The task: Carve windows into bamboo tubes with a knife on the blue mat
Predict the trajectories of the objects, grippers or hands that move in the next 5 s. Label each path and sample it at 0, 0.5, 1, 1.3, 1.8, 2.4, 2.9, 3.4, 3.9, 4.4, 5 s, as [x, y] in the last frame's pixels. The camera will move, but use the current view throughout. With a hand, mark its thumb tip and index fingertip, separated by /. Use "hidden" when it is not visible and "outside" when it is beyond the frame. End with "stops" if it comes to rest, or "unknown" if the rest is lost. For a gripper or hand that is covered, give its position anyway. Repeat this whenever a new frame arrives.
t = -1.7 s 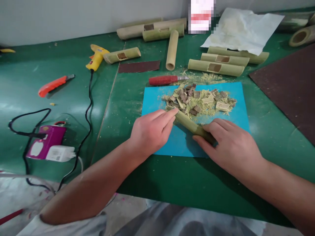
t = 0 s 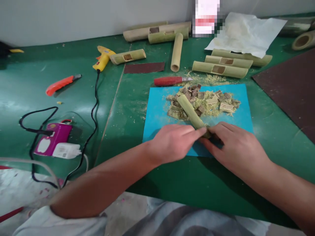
left hand: [184, 129]/[191, 123] [176, 115]/[182, 107] [176, 119]/[182, 112] [179, 122]/[185, 116] [179, 124]/[186, 118] [178, 121]/[184, 116] [179, 124]/[185, 118] [178, 123]/[184, 116] [181, 130]/[188, 124] [179, 126]/[186, 120] [178, 124]/[185, 119]
right hand: [194, 135]/[201, 140] [192, 136]/[197, 133] [191, 138]/[189, 120] [192, 137]/[189, 124] [192, 138]/[189, 123] [192, 137]/[188, 124] stops

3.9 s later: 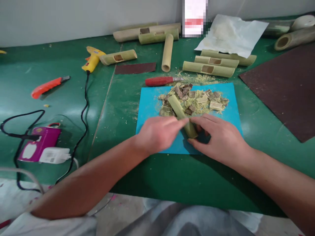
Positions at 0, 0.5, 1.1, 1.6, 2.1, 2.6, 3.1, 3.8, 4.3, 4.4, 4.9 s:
green bamboo tube with a window: [182, 116] [181, 117] [181, 115] [184, 119] [183, 119] [183, 117] [183, 118] [183, 117] [182, 116] [184, 118] [181, 123]
left hand: [173, 129]/[180, 123] [171, 125]/[178, 119] [171, 124]/[177, 118] [170, 122]/[176, 116] [170, 123]/[176, 117] [171, 125]/[177, 119] [172, 125]/[179, 120] [172, 121]/[177, 116] [172, 123]/[178, 118] [168, 116]/[174, 110] [157, 106]/[163, 103]

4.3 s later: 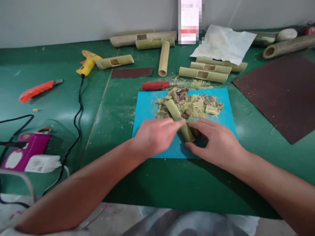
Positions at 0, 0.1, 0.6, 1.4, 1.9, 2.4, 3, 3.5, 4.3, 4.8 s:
green bamboo tube with a window: [179, 120] [181, 122] [178, 127] [179, 122] [179, 121] [180, 121] [179, 121] [179, 120] [178, 120] [177, 120]
left hand: [169, 127]/[176, 122] [166, 120]/[171, 114] [154, 111]/[160, 108] [154, 110]/[159, 104] [164, 120]/[168, 115] [161, 119]/[165, 113] [163, 122]/[168, 116] [161, 119]/[165, 113] [165, 126]/[170, 119] [166, 127]/[172, 121]

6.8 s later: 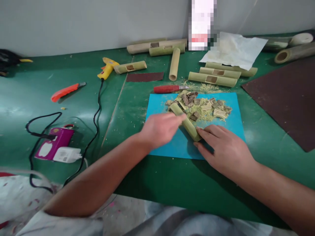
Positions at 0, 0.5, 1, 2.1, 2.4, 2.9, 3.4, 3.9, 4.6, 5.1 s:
left hand: [171, 122]/[176, 117] [175, 129]/[180, 123] [177, 135]/[184, 129] [176, 132]/[182, 126] [173, 126]/[178, 120] [182, 146]/[190, 139] [168, 121]/[173, 114] [169, 121]/[174, 115] [169, 121]/[176, 115] [165, 113]/[170, 109]
right hand: [187, 140]/[186, 131] [188, 140]/[187, 132] [189, 139]/[187, 135] [187, 140]/[191, 140] [187, 140]/[191, 140] [189, 140]/[190, 138] [188, 139]/[192, 139] [188, 139]/[193, 139] [189, 139]/[193, 140] [187, 140]/[191, 135]

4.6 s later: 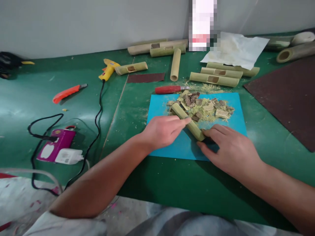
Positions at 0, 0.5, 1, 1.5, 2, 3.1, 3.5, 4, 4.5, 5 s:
green bamboo tube with a window: [188, 121] [190, 123] [209, 113] [230, 108] [233, 114] [201, 132] [202, 130] stops
small folded piece of sandpaper: hidden hidden [159, 116] [162, 117] [163, 118] [167, 121] hidden hidden hidden hidden
left hand: [172, 121]/[178, 115] [167, 114]/[173, 109] [160, 109]/[168, 104] [163, 111]/[170, 106] [163, 111]/[171, 107] [169, 116]/[176, 112] [176, 127]/[182, 123] stops
right hand: [192, 139]/[196, 140] [190, 140]/[194, 135] [213, 126]/[216, 118] [227, 118]/[238, 107] [220, 124]/[232, 110] [184, 135]/[180, 127] [194, 132]/[191, 126] [189, 131]/[191, 129] [188, 131]/[191, 131] [189, 131]/[191, 131]

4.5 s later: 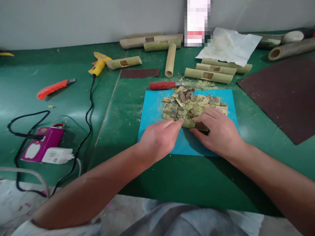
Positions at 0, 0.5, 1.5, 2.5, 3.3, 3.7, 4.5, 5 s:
green bamboo tube with a window: [195, 125] [196, 125] [197, 125] [192, 132] [193, 133] [195, 133] [194, 127] [195, 125]
small folded piece of sandpaper: hidden hidden hidden [168, 123] [168, 132] [173, 134] [172, 119] [168, 120]
left hand: [170, 126]/[175, 120] [171, 125]/[176, 120] [170, 125]/[175, 121] [170, 124]/[171, 125] [167, 134]/[171, 136] [172, 134]/[171, 136] [168, 117]/[173, 119] [168, 121]/[168, 120]
right hand: [183, 127]/[186, 128] [184, 127]/[186, 128] [183, 127]/[187, 128] [184, 133]/[184, 131] [184, 134]/[185, 133] [183, 135]/[185, 133] [186, 129]/[185, 127] [185, 127]/[185, 125]

